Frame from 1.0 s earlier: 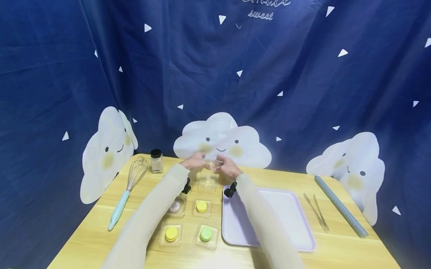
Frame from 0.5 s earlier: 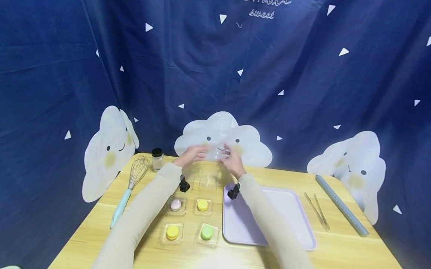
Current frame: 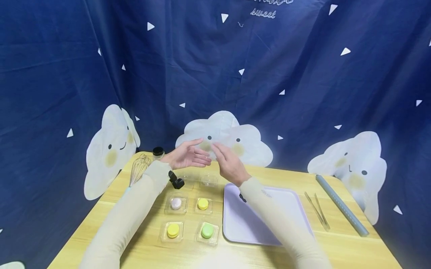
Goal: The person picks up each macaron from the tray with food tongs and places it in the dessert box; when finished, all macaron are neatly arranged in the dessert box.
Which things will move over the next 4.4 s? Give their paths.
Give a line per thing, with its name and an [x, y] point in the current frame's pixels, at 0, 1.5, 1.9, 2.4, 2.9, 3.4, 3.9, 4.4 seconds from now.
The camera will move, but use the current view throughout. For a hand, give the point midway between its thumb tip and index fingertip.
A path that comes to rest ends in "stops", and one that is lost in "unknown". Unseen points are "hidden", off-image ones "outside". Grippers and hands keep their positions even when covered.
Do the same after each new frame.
clear plastic dessert box lid: [211, 152] [207, 181] [204, 193] [203, 201] stops
left hand: [205, 149] [205, 179] [201, 194] [199, 202] [200, 202] [200, 203] [200, 203] [202, 192]
right hand: [216, 151] [209, 182] [207, 195] [205, 202] [206, 202] [207, 202] [207, 202] [207, 189]

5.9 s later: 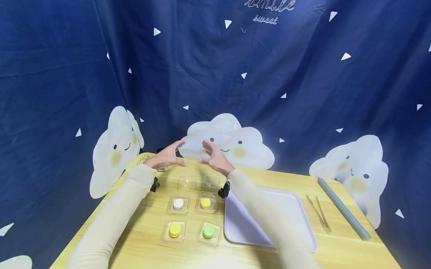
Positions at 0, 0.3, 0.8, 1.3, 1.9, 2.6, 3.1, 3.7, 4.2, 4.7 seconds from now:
clear plastic dessert box lid: [187, 182] [187, 182] [188, 178] [189, 178] [189, 175] [194, 154] [192, 157] [186, 155] [187, 178] [178, 201]
left hand: [184, 152] [184, 164] [185, 177] [185, 180] [185, 178] [185, 150] [189, 156] [183, 159] [182, 178] [177, 200]
right hand: [199, 151] [194, 161] [190, 174] [189, 177] [188, 178] [197, 154] [196, 156] [188, 162] [190, 176] [182, 202]

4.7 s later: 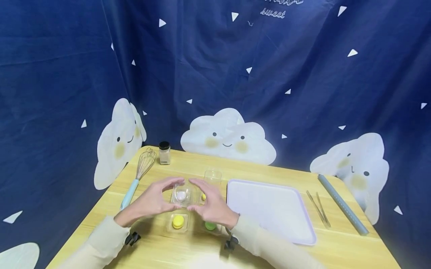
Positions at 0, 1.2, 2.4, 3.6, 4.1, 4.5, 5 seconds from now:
clear plastic dessert box lid: [183, 194] [178, 219] [176, 220] [177, 223] stops
left hand: [181, 194] [175, 220] [173, 218] [188, 142] [200, 127] [202, 138] [208, 164]
right hand: [186, 195] [179, 221] [178, 219] [208, 146] [222, 131] [231, 140] [226, 165]

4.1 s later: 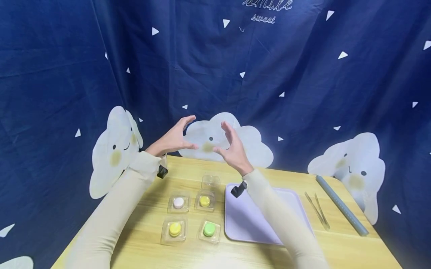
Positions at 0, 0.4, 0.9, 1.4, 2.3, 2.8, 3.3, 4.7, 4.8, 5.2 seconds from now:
clear plastic dessert box lid: [210, 182] [210, 182] [210, 182] [212, 180] [211, 175] [219, 157] [217, 155] [214, 168] [214, 171] [214, 181]
left hand: [195, 131] [198, 143] [205, 169] [207, 176] [206, 176] [207, 155] [208, 152] [210, 166] [210, 169] [211, 177]
right hand: [217, 135] [227, 143] [223, 169] [215, 180] [212, 177] [223, 159] [222, 156] [216, 165] [217, 168] [217, 181]

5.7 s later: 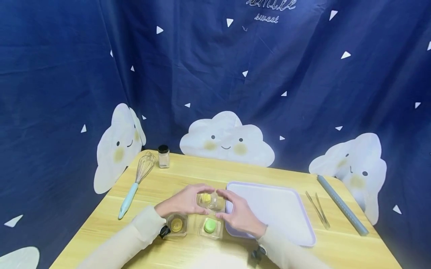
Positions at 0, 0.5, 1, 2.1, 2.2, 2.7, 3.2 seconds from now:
clear plastic dessert box lid: [215, 202] [211, 222] [210, 224] [208, 223] [208, 223] [208, 224] [208, 227]
left hand: [211, 202] [207, 224] [209, 225] [206, 228] [206, 228] [206, 226] [210, 208]
right hand: [215, 204] [210, 224] [210, 225] [210, 226] [210, 226] [210, 225] [213, 210]

